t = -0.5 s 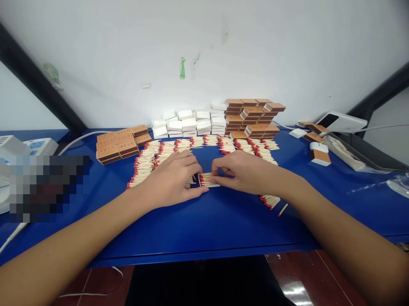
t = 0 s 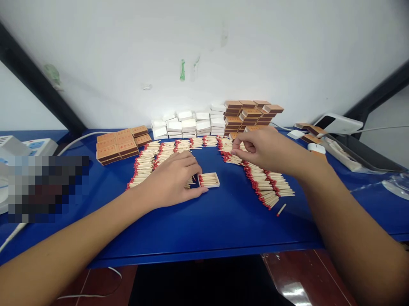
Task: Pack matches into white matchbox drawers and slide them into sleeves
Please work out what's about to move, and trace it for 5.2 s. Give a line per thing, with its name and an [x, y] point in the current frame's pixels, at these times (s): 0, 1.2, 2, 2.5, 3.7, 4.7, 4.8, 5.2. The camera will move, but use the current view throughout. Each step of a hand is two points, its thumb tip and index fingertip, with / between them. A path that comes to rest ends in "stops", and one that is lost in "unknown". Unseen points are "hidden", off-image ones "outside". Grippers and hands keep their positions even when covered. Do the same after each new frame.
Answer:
red-tipped match: hidden [220, 174] [218, 175] [207, 177] hidden hidden hidden hidden
right hand: [232, 152]/[238, 156] [223, 178]/[230, 179] [227, 179]/[230, 180] [213, 178]/[215, 179] [215, 178]/[219, 180] [236, 168]/[239, 170] [237, 169]/[240, 171] [233, 170]/[237, 172]

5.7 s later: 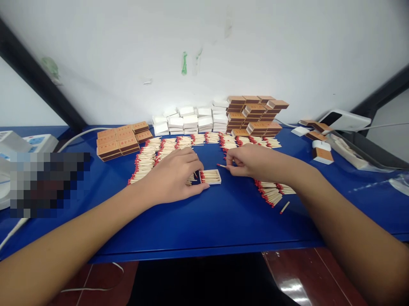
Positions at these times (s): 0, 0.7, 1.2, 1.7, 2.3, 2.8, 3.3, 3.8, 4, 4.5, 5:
red-tipped match: [222, 166] [217, 164] [211, 172] hidden hidden hidden hidden hidden hidden hidden hidden
small bunch of red-tipped matches: hidden hidden hidden hidden [228, 162] [224, 165] [224, 166] [225, 166] [224, 168] [213, 171] [210, 176]
right hand: [229, 171]/[234, 171] [224, 170]/[228, 171] [220, 175]/[223, 176] [224, 159]/[229, 162] [236, 164]/[237, 165] [229, 166]/[233, 168] [229, 167]/[233, 169] [230, 166]/[236, 171] [227, 170]/[232, 171] [220, 170]/[222, 173] [216, 175]/[220, 177]

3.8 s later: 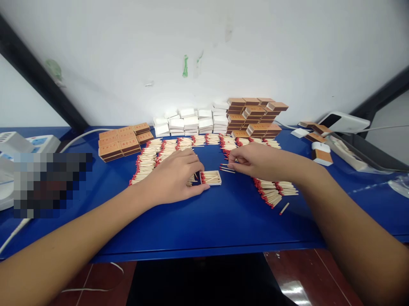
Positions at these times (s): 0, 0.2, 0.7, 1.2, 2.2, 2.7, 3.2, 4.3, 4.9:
small bunch of red-tipped matches: [226, 167] [224, 169] [214, 171] [210, 176] hidden hidden hidden hidden hidden
right hand: [230, 167]/[236, 171] [228, 170]/[232, 172] [221, 171]/[222, 173] [217, 175]/[220, 178] [214, 173]/[213, 176] [233, 165]/[235, 168] [239, 162]/[239, 164] [231, 161]/[233, 162] [231, 165]/[235, 167]

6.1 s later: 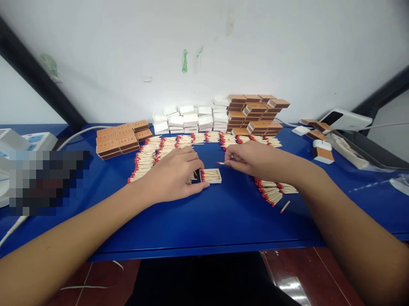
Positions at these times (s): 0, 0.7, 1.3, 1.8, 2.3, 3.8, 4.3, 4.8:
red-tipped match: [221, 163] [208, 175] hidden hidden hidden hidden hidden hidden
red-tipped match: hidden hidden hidden [231, 158] [229, 158] [221, 164] [210, 174] hidden
right hand: [227, 162]/[232, 167] [212, 177]/[217, 179] [236, 158]/[236, 160] [236, 157]/[236, 162] [235, 157]/[235, 159] [225, 165]/[230, 168] [215, 173]/[217, 175] [235, 144]/[240, 147]

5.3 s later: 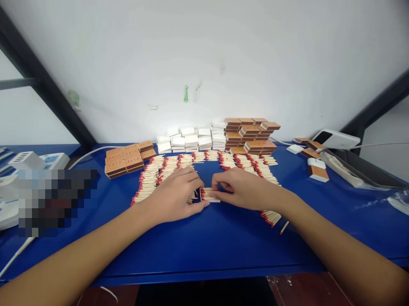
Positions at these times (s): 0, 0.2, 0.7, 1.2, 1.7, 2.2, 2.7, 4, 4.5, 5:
white matchbox drawer: [210, 195] [210, 194] [209, 194] [210, 196] [210, 195] [195, 166] [197, 169] [193, 182] hidden hidden
brown matchbox sleeve: [253, 145] [253, 145] [254, 145] [254, 144] [255, 145] [220, 180] [219, 175] [204, 179] [144, 142] [145, 146]
left hand: [208, 201]/[202, 193] [209, 202]/[203, 192] [208, 201]/[201, 194] [209, 206]/[203, 195] [208, 205]/[201, 194] [194, 172]/[187, 165] [196, 177]/[189, 169] [208, 194]/[198, 177] [145, 147]/[139, 143] [149, 151]/[143, 146]
right hand: [214, 194]/[219, 196] [215, 185]/[223, 188] [237, 152]/[240, 156] [247, 145]/[258, 148] [247, 144]/[259, 152] [213, 187]/[230, 181] [218, 184]/[219, 176] [207, 186]/[197, 172] [216, 169]/[211, 164] [220, 163]/[218, 164]

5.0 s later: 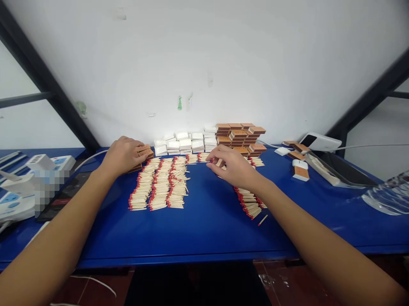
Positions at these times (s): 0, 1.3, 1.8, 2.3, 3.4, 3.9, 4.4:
white matchbox drawer: hidden [210, 144] [208, 166] [207, 192] [205, 193] stops
red-tipped match: hidden hidden hidden [223, 177] [217, 182] [219, 181] [212, 181]
left hand: [148, 154]/[143, 149] [171, 162]/[173, 160] [182, 170]/[181, 167] [203, 202]/[199, 186] [200, 200]/[199, 191] stops
right hand: [209, 164]/[208, 165] [214, 145]/[213, 145] [211, 169]/[214, 172] [222, 178]/[230, 179] [219, 183]/[220, 183] [221, 184]/[226, 184] [216, 184]/[222, 185]

